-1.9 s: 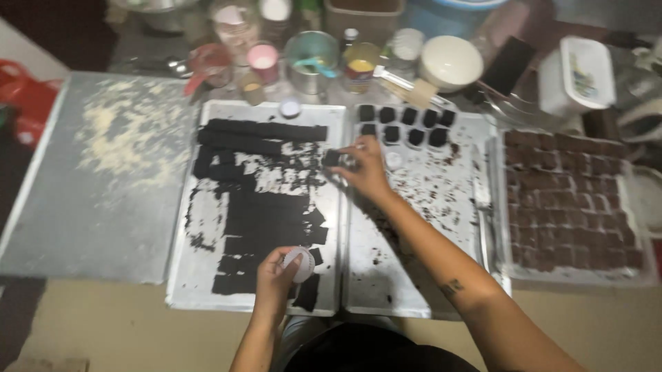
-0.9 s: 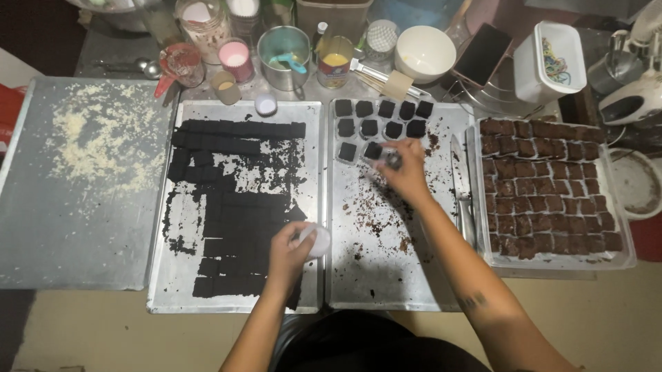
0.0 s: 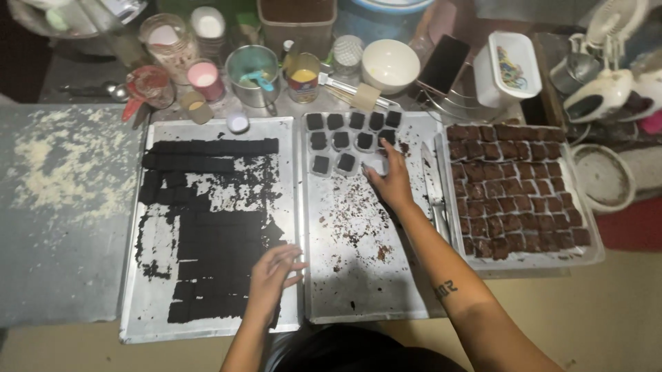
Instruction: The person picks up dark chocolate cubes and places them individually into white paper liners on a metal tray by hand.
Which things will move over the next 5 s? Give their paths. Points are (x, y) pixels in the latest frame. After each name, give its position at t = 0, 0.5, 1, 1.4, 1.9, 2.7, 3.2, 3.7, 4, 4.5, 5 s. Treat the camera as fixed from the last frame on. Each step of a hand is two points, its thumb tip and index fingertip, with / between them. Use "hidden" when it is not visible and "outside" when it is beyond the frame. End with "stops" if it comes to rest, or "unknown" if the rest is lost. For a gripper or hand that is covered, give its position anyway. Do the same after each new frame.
dark chocolate cube: hidden hidden hidden hidden (200, 195) (218, 184) (376, 160) (369, 163) stops
stack of paper liners: (238, 123) (238, 123) (238, 123) (238, 123) (238, 123) (238, 123) (238, 123) (238, 123) (238, 123) (242, 120) (253, 132)
left hand: (290, 258)/(294, 246) (281, 263)/(283, 252) (275, 272)/(277, 262) (259, 291)/(262, 281) (237, 303)/(240, 293) (246, 292)/(249, 290) (284, 270)/(287, 262) (284, 269)/(287, 261) (280, 267)/(284, 260) (241, 132)/(238, 121) (255, 137)/(255, 134)
right hand: (368, 171)/(383, 141) (364, 181)/(389, 145) (368, 182)/(392, 152) (224, 210)/(216, 190) (198, 206)/(203, 189) (217, 198)/(222, 177) (372, 171)/(380, 156) (370, 172)/(374, 157) (369, 166)/(380, 153) (394, 221)/(397, 226) (396, 222)/(393, 224)

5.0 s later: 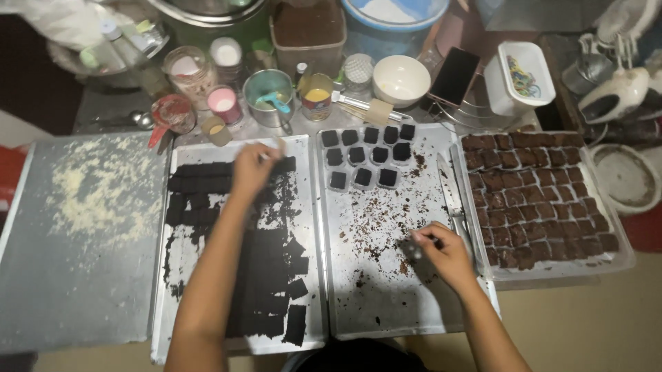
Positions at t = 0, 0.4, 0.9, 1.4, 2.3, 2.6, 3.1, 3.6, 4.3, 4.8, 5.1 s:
stack of paper liners: (271, 153) (325, 239) (331, 272) (331, 275) (349, 267) (354, 262) (346, 259) (311, 269) (297, 274) (290, 278) (266, 298)
white paper liner: hidden hidden hidden hidden hidden hidden (364, 253) (421, 182) (405, 180) (401, 181) (410, 184)
left hand: (274, 158)/(273, 155) (325, 263)/(317, 260) (325, 288)/(327, 281) (324, 292)/(315, 272) (337, 269)/(338, 245) (343, 264)/(345, 243) (343, 263)/(342, 242) (306, 273)/(304, 251) (289, 279)/(289, 259) (283, 285)/(282, 263) (257, 304)/(258, 283)
right hand: (417, 238)/(414, 241) (334, 249)/(323, 217) (342, 288)/(331, 246) (347, 285)/(350, 261) (359, 279)/(353, 274) (363, 274)/(360, 272) (383, 255)/(375, 258) (423, 191)/(420, 186) (417, 195)/(409, 184) (408, 194)/(407, 175) (281, 218)/(279, 204)

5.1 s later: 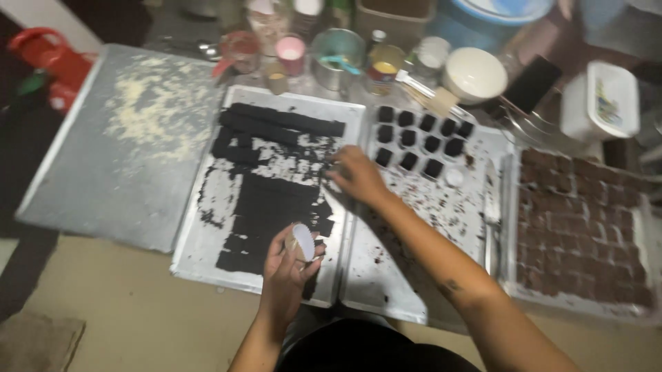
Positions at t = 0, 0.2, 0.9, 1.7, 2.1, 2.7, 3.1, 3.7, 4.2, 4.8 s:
stack of paper liners: (300, 243) (268, 257) (256, 255) (359, 225) (353, 225) (376, 220) (381, 222) (384, 226) (381, 230) (358, 230)
dark chocolate cube: hidden hidden (274, 154) (467, 172) stops
white paper liner: hidden hidden hidden hidden hidden hidden hidden hidden (389, 232) (490, 176)
left hand: (293, 244)/(295, 227) (256, 258)/(263, 241) (248, 264)/(248, 241) (354, 226)/(356, 208) (347, 227)/(349, 211) (370, 220)/(369, 201) (375, 229)/(374, 208) (380, 232)/(377, 212) (378, 227)/(380, 215) (357, 231)/(356, 213)
right hand: (328, 173)/(330, 159) (274, 172)/(277, 153) (273, 165)/(282, 152) (465, 181)/(477, 170) (463, 179)/(474, 166) (444, 207)/(436, 205) (387, 243)/(386, 242) (393, 248)/(396, 245) (404, 238)/(400, 236) (496, 176)/(494, 173)

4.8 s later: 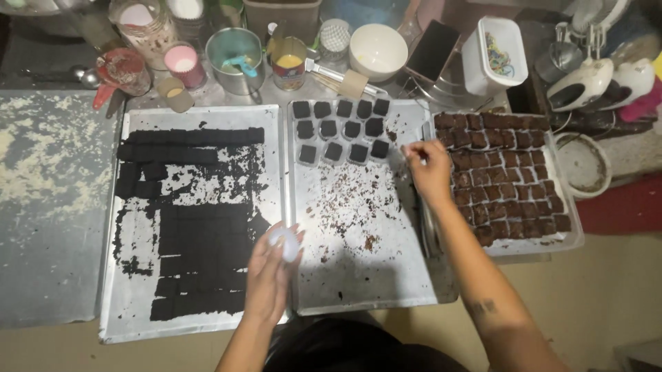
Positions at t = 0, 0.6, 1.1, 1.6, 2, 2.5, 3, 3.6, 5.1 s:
stack of paper liners: (284, 244) (254, 253) (251, 254) (190, 310) (162, 328) (171, 315) (244, 250) (270, 244) (306, 225)
white paper liner: (408, 151) (389, 133) (389, 130) (393, 136) stops
dark chocolate cube: hidden hidden hidden hidden (143, 201) (148, 193) (376, 124) (402, 122) (391, 127)
left hand: (282, 247)/(280, 226) (250, 252)/(249, 232) (247, 255)/(247, 234) (184, 311)/(182, 287) (155, 329)/(154, 305) (164, 318)/(166, 294) (238, 249)/(244, 230) (266, 243)/(267, 224) (299, 227)/(299, 209)
right hand: (409, 152)/(406, 150) (397, 143)/(392, 137) (379, 133)/(386, 124) (184, 193)/(164, 177) (156, 212)/(142, 192) (157, 205)/(144, 186) (372, 134)/(381, 116) (399, 127)/(407, 115) (312, 243)/(313, 238)

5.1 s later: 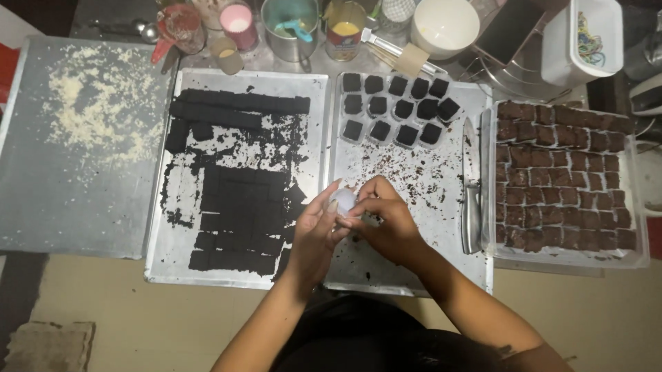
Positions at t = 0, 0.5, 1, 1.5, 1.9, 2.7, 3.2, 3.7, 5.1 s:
stack of paper liners: (342, 203) (338, 205) (303, 215) (298, 219) (295, 221) (232, 262) (251, 233) (288, 217) (348, 201)
white paper liner: hidden (365, 194) (471, 89) (458, 94) (458, 90) (467, 96) stops
dark chocolate cube: hidden hidden hidden hidden hidden (259, 132) (317, 118) (481, 86) (468, 88)
left hand: (335, 203)/(336, 185) (329, 199)/(334, 183) (297, 215)/(300, 196) (291, 219)/(292, 199) (287, 223)/(290, 200) (217, 264)/(228, 239) (241, 231)/(250, 211) (281, 215)/(286, 195) (347, 205)/(345, 186)
right hand: (346, 222)/(348, 217) (375, 201)/(373, 201) (469, 106)/(468, 100) (462, 106)/(460, 102) (462, 93)/(467, 81) (260, 143)/(263, 123) (305, 128)/(314, 114) (481, 97)/(492, 81) (345, 217)/(350, 217)

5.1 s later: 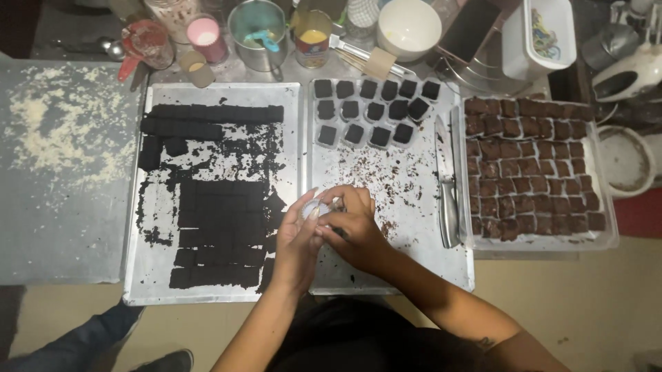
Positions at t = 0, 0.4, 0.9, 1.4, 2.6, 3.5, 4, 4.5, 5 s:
stack of paper liners: (316, 212) (322, 212) (319, 209) (302, 220) (270, 230) (207, 282) (191, 282) (221, 251) (279, 223)
white paper liner: hidden hidden (329, 211) (426, 160) (424, 130) (428, 134) stops
dark chocolate cube: hidden hidden hidden hidden hidden (220, 136) (217, 135) (291, 127) (444, 124)
left hand: (314, 215)/(313, 196) (313, 208)/(319, 190) (315, 206)/(314, 189) (299, 212)/(301, 196) (262, 224)/(266, 207) (192, 283)/(201, 258) (178, 280)/(185, 258) (210, 247)/(219, 227) (274, 218)/(280, 200)
right hand: (311, 228)/(318, 228) (326, 227)/(333, 227) (335, 217)/(336, 216) (431, 154)/(431, 152) (436, 143)/(432, 135) (219, 148)/(211, 122) (219, 144)/(220, 126) (290, 138)/(299, 124) (440, 133)/(451, 118)

